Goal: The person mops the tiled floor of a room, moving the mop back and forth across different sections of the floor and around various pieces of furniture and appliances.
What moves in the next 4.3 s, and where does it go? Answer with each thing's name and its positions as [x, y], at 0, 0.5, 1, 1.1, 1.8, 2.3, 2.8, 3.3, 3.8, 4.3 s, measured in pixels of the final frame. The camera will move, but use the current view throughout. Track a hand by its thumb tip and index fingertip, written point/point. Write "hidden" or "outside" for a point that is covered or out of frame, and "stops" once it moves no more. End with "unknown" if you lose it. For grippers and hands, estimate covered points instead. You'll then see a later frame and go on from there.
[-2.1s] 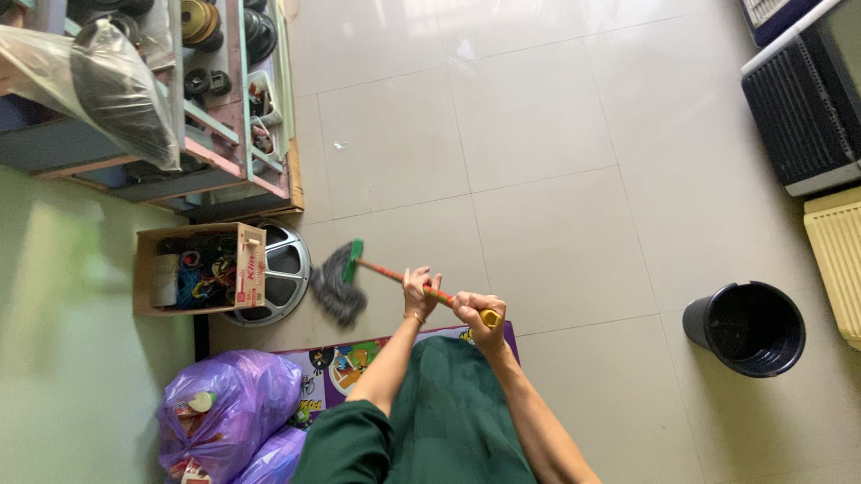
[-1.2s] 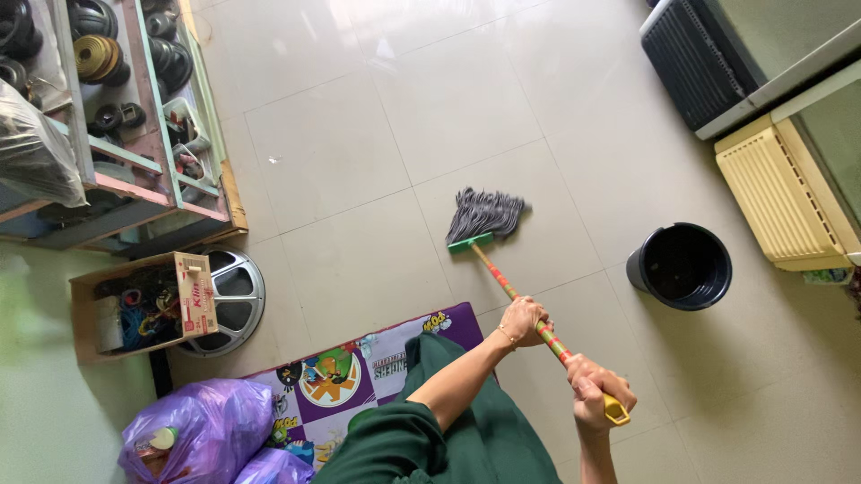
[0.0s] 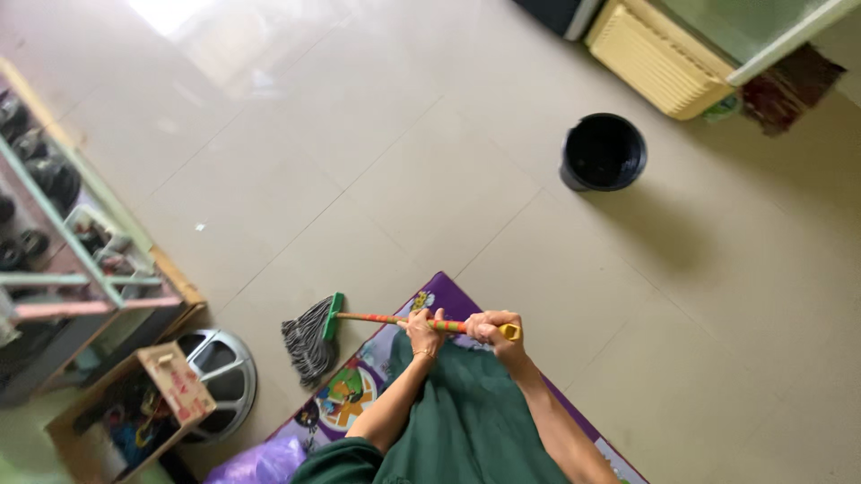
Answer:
string mop with orange handle: [377, 319] [558, 242] [641, 266] [618, 256] [457, 164] [563, 202] [662, 277] [637, 252] [646, 269] [655, 239]
left hand: [443, 305]/[434, 317] [592, 306]/[577, 303] [638, 341]/[628, 335] [616, 334]/[608, 328] [481, 215]/[470, 211] [561, 272]/[555, 267] [625, 339]/[615, 324] [602, 309]/[593, 301] [600, 333]/[596, 319] [605, 295]/[604, 289]
right hand: [482, 326]/[492, 339] [666, 355]/[664, 370] [697, 373]/[696, 389] [683, 358]/[682, 374] [514, 223]/[513, 239] [599, 302]/[586, 309] [646, 355]/[638, 364] [645, 327]/[632, 339] [627, 359]/[618, 356] [616, 312]/[606, 316]

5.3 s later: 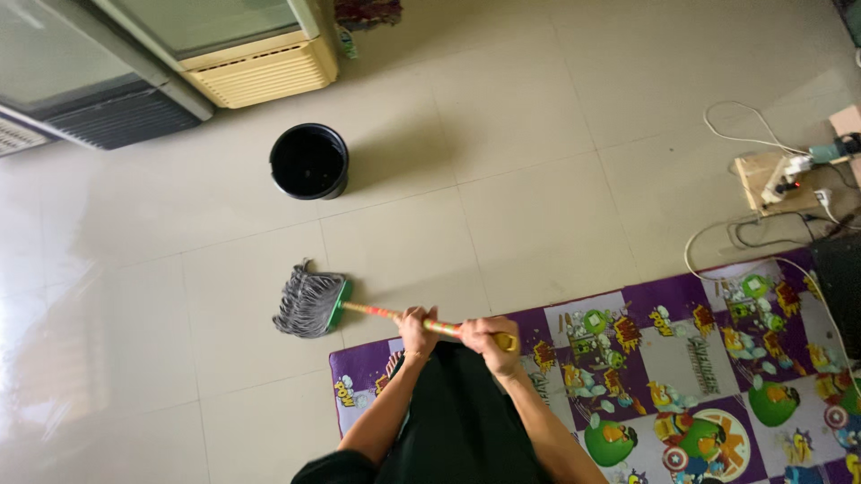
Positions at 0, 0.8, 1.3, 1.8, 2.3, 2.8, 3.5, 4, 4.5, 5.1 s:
string mop with orange handle: [378, 312] [558, 269] [417, 290] [288, 328] [428, 304] [521, 280] [427, 156] [453, 102] [422, 59] [499, 3]
left hand: [435, 308]/[427, 320] [587, 329]/[572, 323] [471, 318]/[460, 320] [355, 328]/[350, 333] [498, 324]/[495, 328] [559, 337]/[547, 334] [480, 196]/[468, 183] [453, 186]/[454, 190] [493, 87]/[472, 68] [547, 28]/[545, 27]
right hand: [474, 334]/[487, 348] [614, 378]/[604, 383] [489, 358]/[500, 368] [373, 349]/[380, 360] [544, 349]/[546, 366] [572, 369]/[572, 380] [507, 203]/[517, 216] [554, 151]/[563, 158] [525, 50]/[536, 58] outside

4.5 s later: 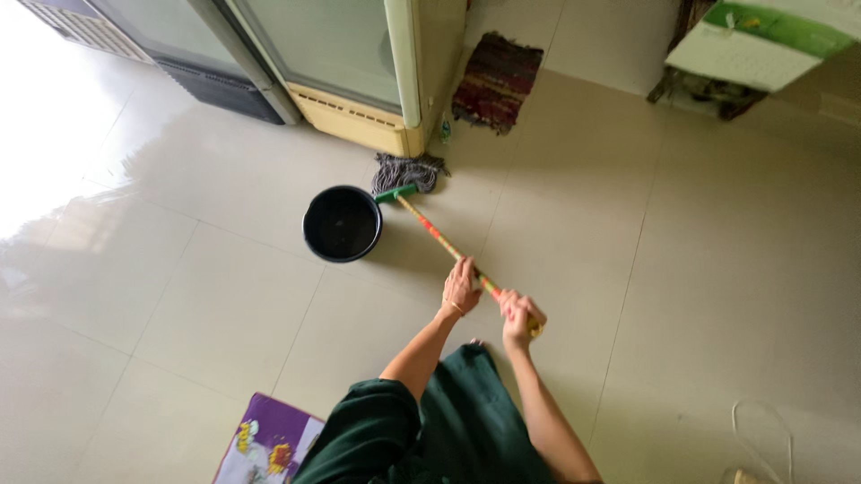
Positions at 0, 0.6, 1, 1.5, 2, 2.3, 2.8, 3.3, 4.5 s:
string mop with orange handle: [429, 226] [531, 232] [493, 160] [519, 175] [461, 128] [490, 125] [480, 112] [465, 118] [526, 302]
left hand: [483, 288]/[475, 257] [572, 270]/[571, 266] [529, 194]/[524, 177] [567, 199]/[557, 200] [544, 167]/[508, 155] [551, 166]/[517, 151] [559, 173]/[524, 161] [558, 167]/[522, 158] [533, 268]/[534, 273]
right hand: [518, 302]/[522, 318] [640, 296]/[652, 307] [575, 192]/[578, 205] [638, 185]/[645, 196] [539, 120]/[547, 126] [587, 125]/[589, 134] [554, 113]/[557, 119] [551, 108]/[554, 115] [611, 258]/[617, 247]

